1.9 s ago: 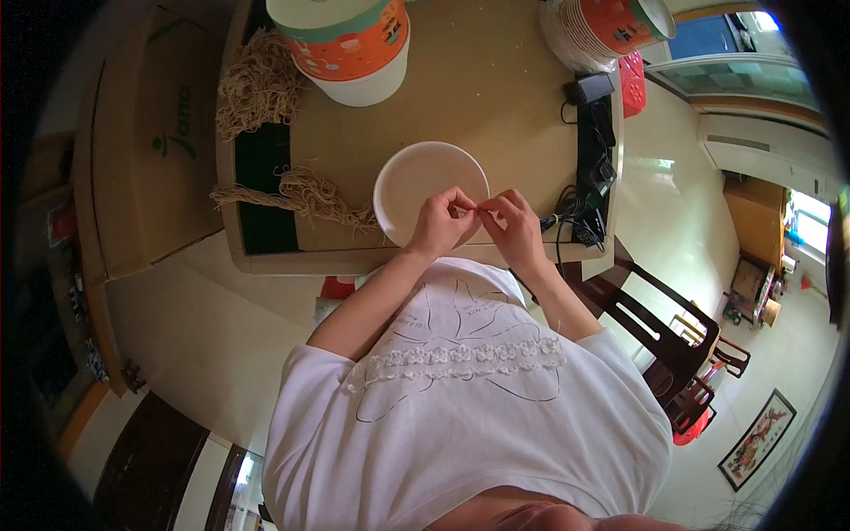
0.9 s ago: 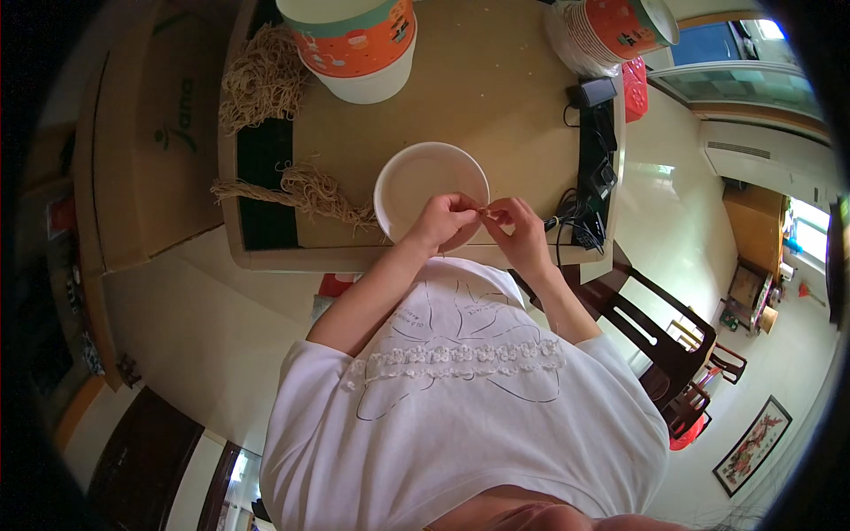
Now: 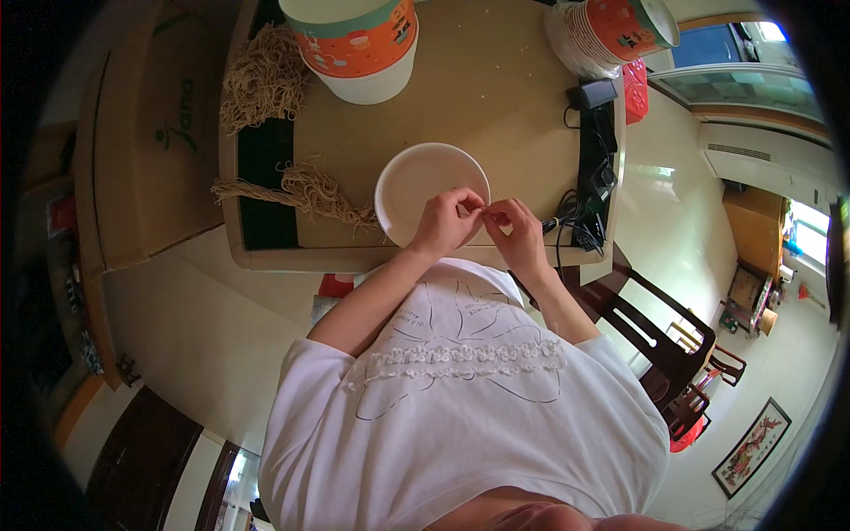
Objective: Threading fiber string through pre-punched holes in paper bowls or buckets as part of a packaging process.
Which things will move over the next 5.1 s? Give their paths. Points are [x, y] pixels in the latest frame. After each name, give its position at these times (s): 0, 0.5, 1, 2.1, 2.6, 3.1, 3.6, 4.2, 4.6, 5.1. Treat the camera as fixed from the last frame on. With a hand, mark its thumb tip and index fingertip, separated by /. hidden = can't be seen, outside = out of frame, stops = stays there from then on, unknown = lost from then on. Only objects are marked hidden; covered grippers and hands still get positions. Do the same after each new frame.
right hand: [487, 219]/[490, 211] [489, 218]/[492, 211] [490, 217]/[490, 209] [489, 219]/[493, 212] [490, 218]/[493, 210] [499, 222]/[503, 211] [329, 529]/[318, 521] [340, 529]/[332, 523] [518, 454]/[499, 452] [492, 236]/[496, 218]

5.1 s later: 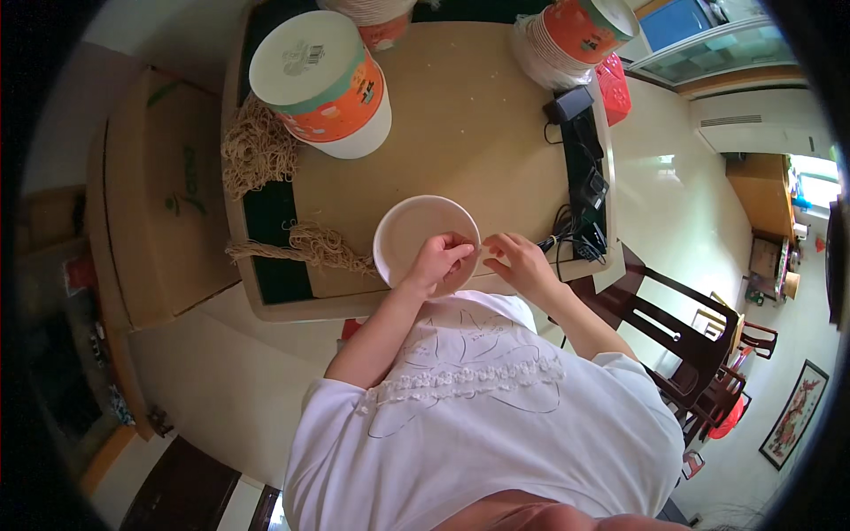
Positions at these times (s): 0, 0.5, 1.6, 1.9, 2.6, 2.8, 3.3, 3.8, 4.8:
piece of tan fiber string: [478, 252] [480, 258] [463, 237] [462, 246] [468, 243] [466, 245] [462, 238] [459, 232] [460, 241]
left hand: [470, 248]/[473, 248] [472, 248]/[474, 249] [468, 245]/[464, 244] [462, 243]/[464, 246] [461, 243]/[464, 245] [463, 242]/[463, 242] [464, 250]/[461, 245] [460, 244]/[454, 245] [459, 246]/[454, 244]
right hand: [489, 265]/[490, 248] [493, 264]/[495, 258] [470, 234]/[472, 230] [474, 243]/[475, 239] [481, 243]/[479, 237] [482, 244]/[478, 238] [471, 238]/[473, 235] [466, 233]/[464, 228] [470, 248]/[469, 241]

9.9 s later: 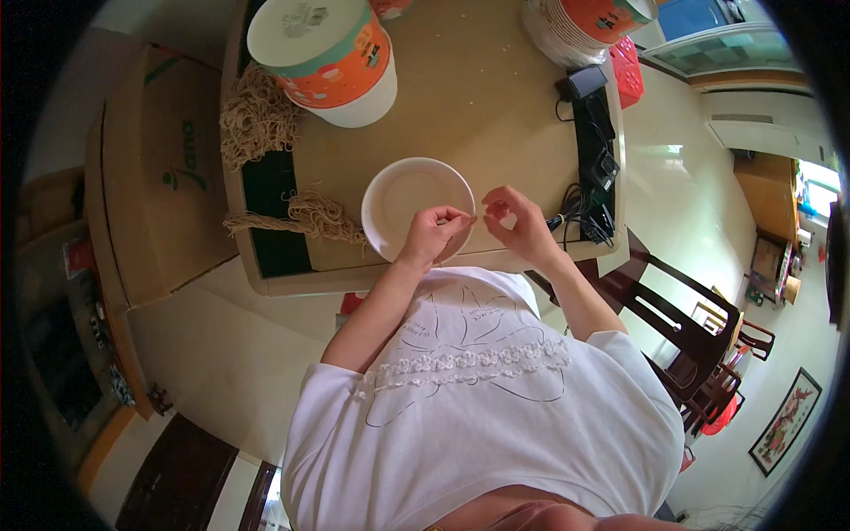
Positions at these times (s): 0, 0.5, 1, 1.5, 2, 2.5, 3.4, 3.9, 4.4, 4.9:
right hand: [489, 218]/[487, 208] [482, 223]/[480, 215] [489, 220]/[490, 213] [494, 210]/[491, 202] [484, 205]/[486, 202] [485, 207]/[486, 207] [480, 225]/[476, 212] [475, 230]/[478, 219] stops

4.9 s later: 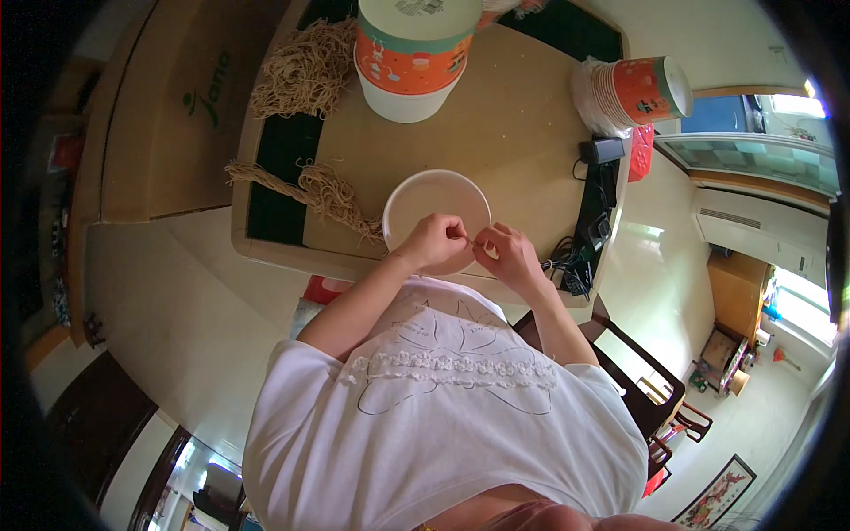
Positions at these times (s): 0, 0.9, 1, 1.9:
left hand: [464, 241]/[461, 240] [457, 234]/[456, 232] [456, 233]/[454, 231] [454, 225]/[451, 223]

